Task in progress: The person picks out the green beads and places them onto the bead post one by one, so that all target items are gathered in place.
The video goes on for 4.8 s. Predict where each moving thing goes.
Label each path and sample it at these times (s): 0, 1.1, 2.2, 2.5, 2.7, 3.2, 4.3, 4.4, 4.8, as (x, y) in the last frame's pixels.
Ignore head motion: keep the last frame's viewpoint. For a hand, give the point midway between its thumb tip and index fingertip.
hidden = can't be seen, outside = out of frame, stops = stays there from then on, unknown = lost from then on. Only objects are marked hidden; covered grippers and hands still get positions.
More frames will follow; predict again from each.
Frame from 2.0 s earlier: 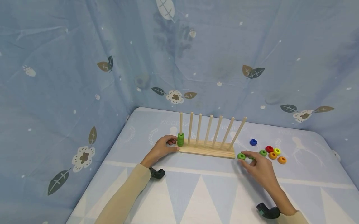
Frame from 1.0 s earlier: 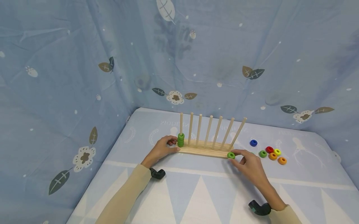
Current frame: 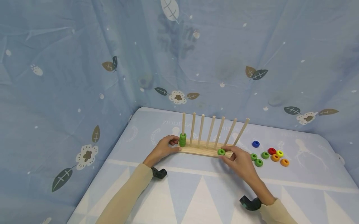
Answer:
green bead: (222, 152) (208, 147) (197, 141) (193, 137) (190, 135) (188, 125) (185, 113) stops
right hand: (220, 153) (206, 148) (194, 142) (190, 138) (188, 136) (185, 126) (182, 113) stops

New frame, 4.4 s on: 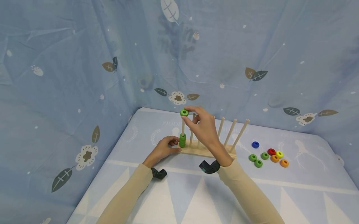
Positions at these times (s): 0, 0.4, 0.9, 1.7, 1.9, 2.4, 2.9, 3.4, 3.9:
green bead: (185, 113) (183, 113) (183, 133) stops
right hand: (182, 113) (181, 113) (182, 117) (191, 125) (195, 128) (206, 134) (214, 140) (221, 147) (231, 153)

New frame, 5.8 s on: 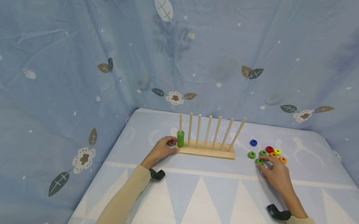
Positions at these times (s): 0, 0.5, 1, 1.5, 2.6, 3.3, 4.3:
green bead: (259, 162) (259, 162) (260, 161) (259, 160) (250, 159) (241, 156) (231, 151)
right hand: (257, 162) (258, 163) (258, 161) (257, 160) (249, 159) (239, 157) (229, 153)

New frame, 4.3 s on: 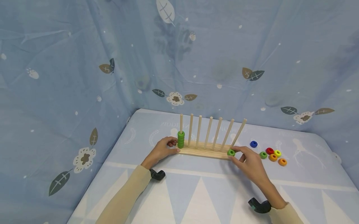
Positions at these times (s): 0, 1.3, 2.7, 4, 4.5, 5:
green bead: (231, 152) (216, 147) (205, 145) (189, 139) (186, 136) (184, 130)
right hand: (229, 154) (213, 149) (202, 146) (186, 140) (183, 137) (180, 131)

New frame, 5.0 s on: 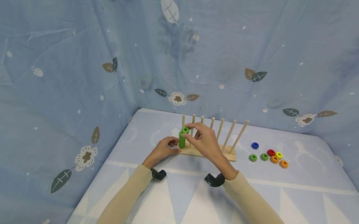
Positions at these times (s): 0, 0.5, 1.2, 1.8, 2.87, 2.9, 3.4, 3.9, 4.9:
green bead: (186, 130) (185, 124) (185, 115) (183, 131) stops
right hand: (183, 131) (182, 125) (182, 115) (181, 115) (189, 125) (190, 126) (195, 133) (203, 139) (217, 149)

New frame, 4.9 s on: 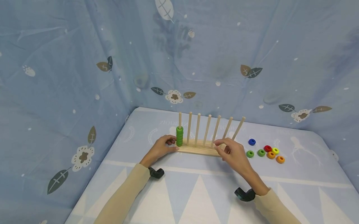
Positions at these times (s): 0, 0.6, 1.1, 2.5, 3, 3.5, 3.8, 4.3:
right hand: (214, 147) (226, 150) (235, 153) (248, 154) (248, 154) (249, 154) (248, 154) (246, 154)

